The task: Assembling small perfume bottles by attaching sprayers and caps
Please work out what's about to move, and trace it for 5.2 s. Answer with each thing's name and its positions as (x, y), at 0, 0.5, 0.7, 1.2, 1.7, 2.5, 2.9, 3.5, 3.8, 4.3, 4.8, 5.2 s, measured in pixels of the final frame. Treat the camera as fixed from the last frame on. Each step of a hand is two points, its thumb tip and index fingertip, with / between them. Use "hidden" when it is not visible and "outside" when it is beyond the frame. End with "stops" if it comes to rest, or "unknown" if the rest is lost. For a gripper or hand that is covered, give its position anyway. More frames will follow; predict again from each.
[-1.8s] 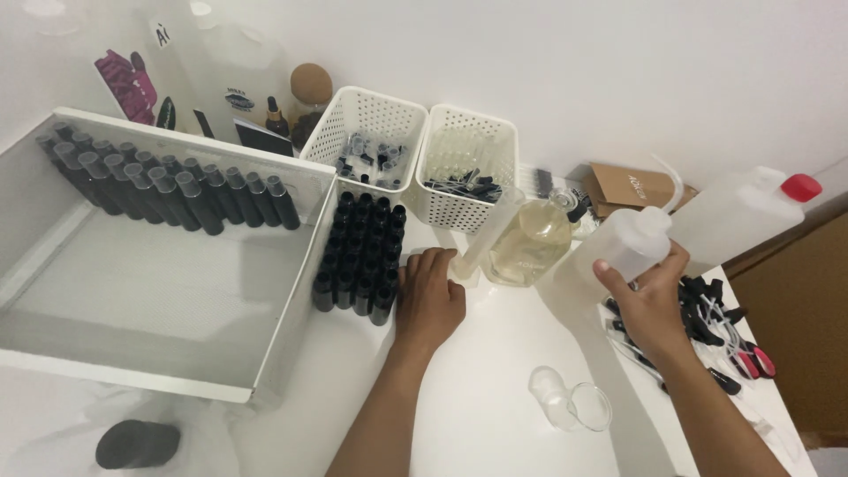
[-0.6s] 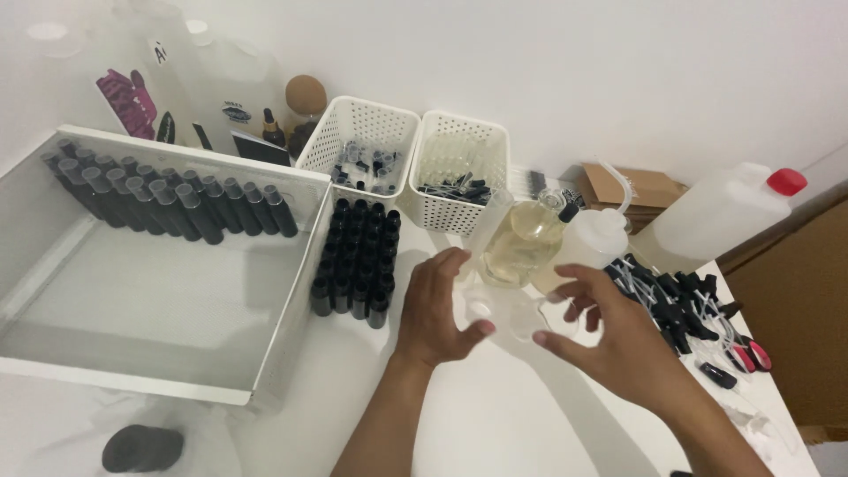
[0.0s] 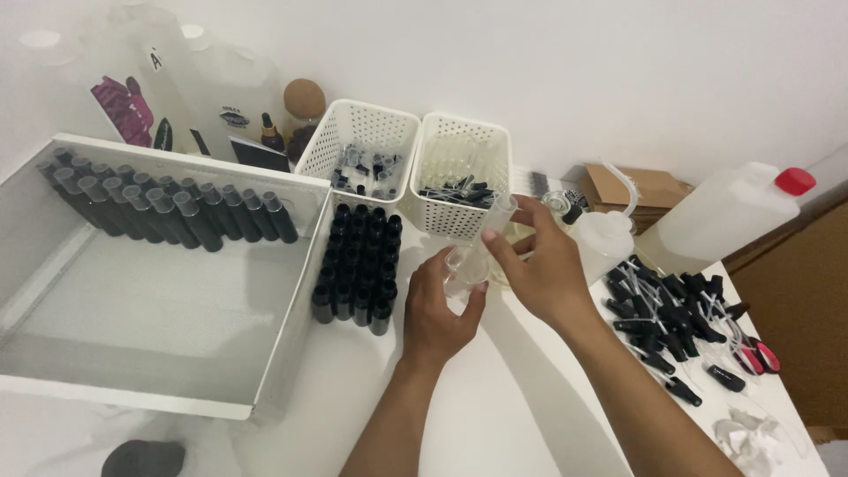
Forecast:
small clear glass beaker: (457, 274) (458, 271) (458, 270) (459, 272) (461, 272) (466, 275) (469, 274) stops
plastic graduated cylinder: (484, 241) (528, 248) (547, 272) (554, 292) (556, 291) (567, 280) (593, 289) (547, 259) (540, 253) (537, 249) stops
right hand: (487, 236)/(517, 202) (539, 237)/(551, 220) (569, 259)/(578, 235) (582, 281)/(584, 253) (573, 286)/(578, 259) (591, 272)/(598, 247) (596, 259)/(578, 236) (544, 258)/(534, 238) (542, 258)/(530, 238) (543, 257)/(532, 233) stops

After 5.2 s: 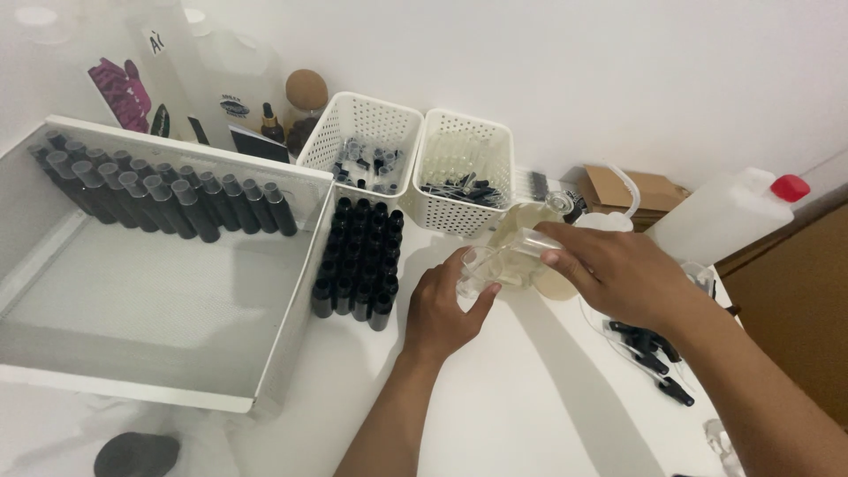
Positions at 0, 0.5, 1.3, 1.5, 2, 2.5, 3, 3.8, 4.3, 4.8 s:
small clear glass beaker: (477, 272) (477, 271) (478, 272) (478, 273) (479, 274) (476, 273) (460, 269) (460, 269) (478, 277) (537, 299)
plastic graduated cylinder: (541, 244) (541, 242) (539, 240) (536, 244) (514, 264) (514, 267) (540, 275) (494, 233) stops
left hand: (498, 286)/(469, 247) (497, 288)/(468, 249) (495, 288)/(469, 252) (496, 289)/(470, 253) (497, 289)/(471, 249) (491, 289)/(473, 247) (483, 279)/(454, 244) (479, 281)/(452, 246) (500, 291)/(474, 254) (541, 351)/(528, 274)
right hand: (549, 248)/(535, 228) (549, 242)/(537, 222) (551, 251)/(539, 225) (545, 259)/(535, 228) (521, 271)/(512, 250) (525, 275)/(517, 253) (554, 258)/(553, 240) (501, 231)/(519, 203) (538, 290)/(543, 264) (521, 314)/(533, 277)

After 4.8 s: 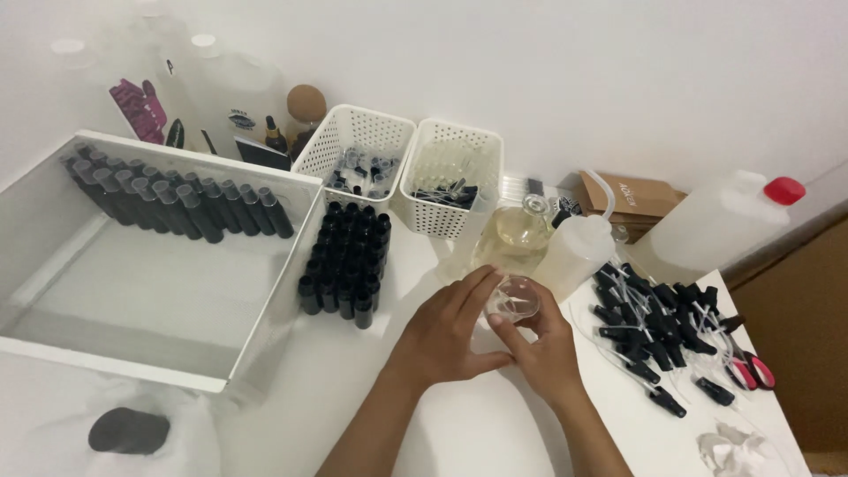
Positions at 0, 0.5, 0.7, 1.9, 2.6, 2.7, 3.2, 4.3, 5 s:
small black perfume bottle: (363, 311) (364, 302) (364, 304) (422, 323) (423, 308) (433, 298) (436, 293) (443, 299) (443, 291)
left hand: (514, 353)/(498, 275) (369, 319)/(366, 305) (371, 319)/(366, 304) (431, 337)/(427, 297) (431, 324)/(428, 292) (439, 318)/(427, 279) (440, 311)/(434, 280) (445, 316)/(440, 285) (445, 310)/(441, 278)
right hand: (496, 316)/(512, 280) (498, 327)/(508, 294) (499, 331)/(510, 298) (494, 329)/(508, 292) (494, 325)/(515, 289) (491, 326)/(517, 286) (503, 325)/(524, 293) (495, 327)/(514, 292) (499, 321)/(514, 289)

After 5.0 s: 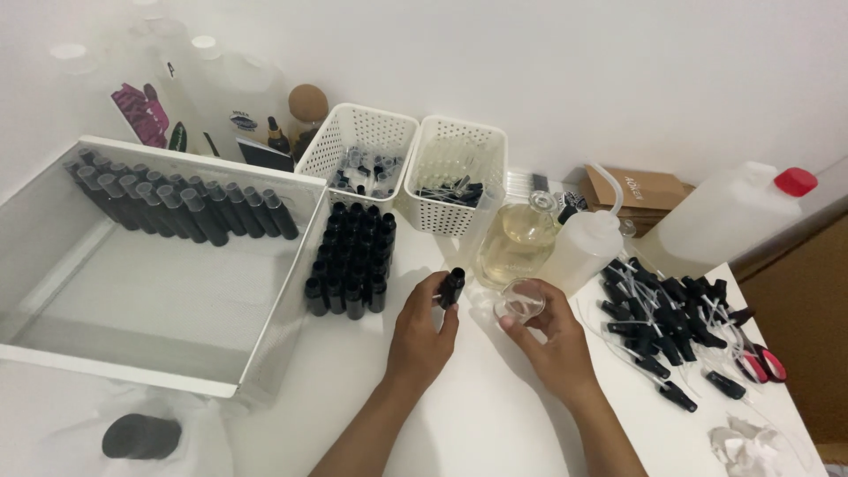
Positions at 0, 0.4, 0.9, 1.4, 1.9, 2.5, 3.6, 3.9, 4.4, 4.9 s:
small clear glass beaker: (519, 303) (535, 279) (513, 259) (497, 254) (488, 249) (486, 249) (481, 247) stops
small black perfume bottle: (449, 289) (454, 280) (454, 277) (452, 276) (447, 274) (445, 274) stops
left hand: (452, 308)/(447, 276) (451, 296)/(446, 262) (447, 294)/(447, 259) (441, 293)/(443, 259) (435, 291)/(437, 255) (431, 290)/(435, 254) stops
right hand: (506, 318)/(521, 286) (520, 297)/(550, 250) (495, 277)/(512, 230) (487, 271)/(493, 227) (485, 268)/(480, 225) (483, 271)/(472, 226) (478, 271)/(463, 227) (475, 270)/(458, 226) stops

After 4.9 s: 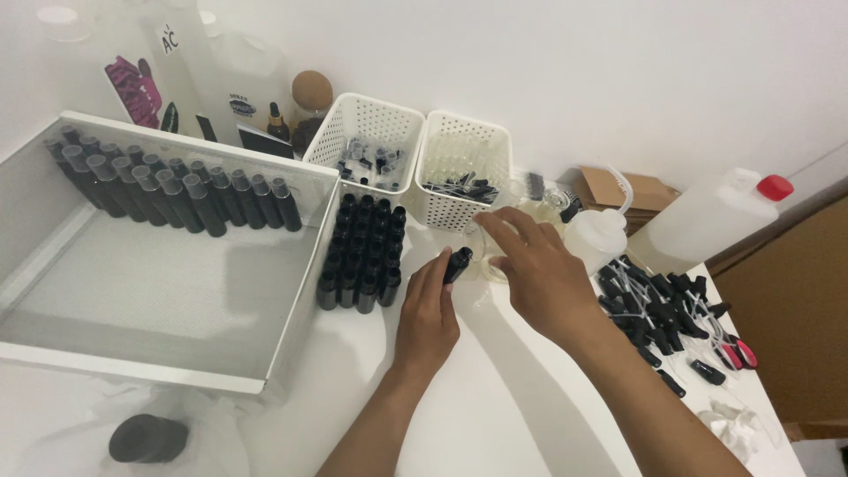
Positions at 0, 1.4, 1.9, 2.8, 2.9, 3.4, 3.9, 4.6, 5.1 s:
small clear glass beaker: (486, 241) (479, 242) (478, 249) (569, 348) stops
black sprayer with dip tube: hidden hidden hidden hidden hidden hidden hidden (660, 303) (745, 256)
right hand: (501, 262)/(479, 222) (502, 261)/(469, 221) (506, 261)/(456, 229) (560, 370)/(573, 333) (559, 382)/(577, 322) (654, 318)/(655, 300) (650, 310)/(651, 293) (664, 309)/(656, 292) (762, 243)/(754, 244)

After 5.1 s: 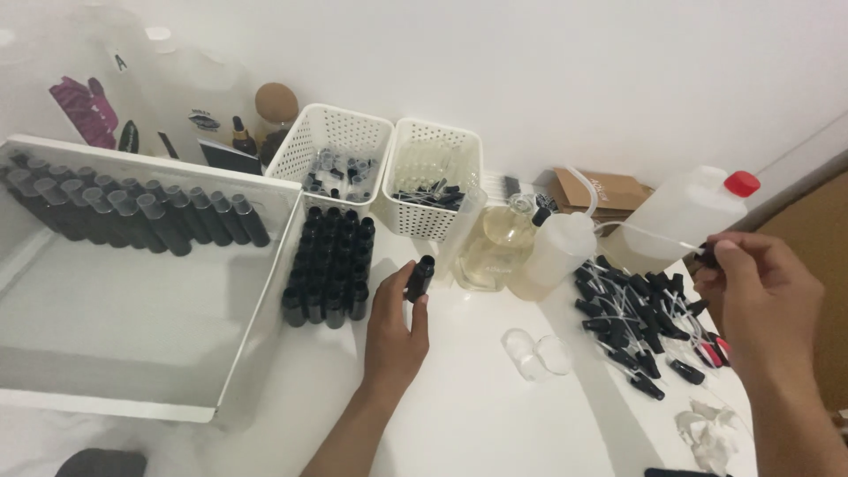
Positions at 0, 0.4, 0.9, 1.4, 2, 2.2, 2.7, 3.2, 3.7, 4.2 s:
small black perfume bottle: (419, 280) (420, 281) (423, 281) (438, 282) (432, 284) (429, 285) (420, 302) stops
black sprayer with dip tube: (709, 256) (560, 273) (536, 257) (480, 261) (457, 266) (451, 263) (448, 277) (437, 277) (434, 277) (441, 281)
left hand: (422, 299)/(412, 264) (421, 300)/(412, 266) (419, 297)/(415, 264) (424, 298)/(432, 266) (420, 301)/(427, 266) (418, 299)/(424, 263) (437, 312)/(421, 278) (425, 302)/(426, 279) (422, 301)/(425, 283) (428, 304)/(429, 283)
right hand: (725, 242)/(717, 243) (578, 266)/(563, 259) (548, 249)/(541, 241) (473, 269)/(472, 247) (459, 275)/(446, 256) (452, 275)/(440, 256) (414, 268)/(470, 309) (431, 288)/(422, 285) stops

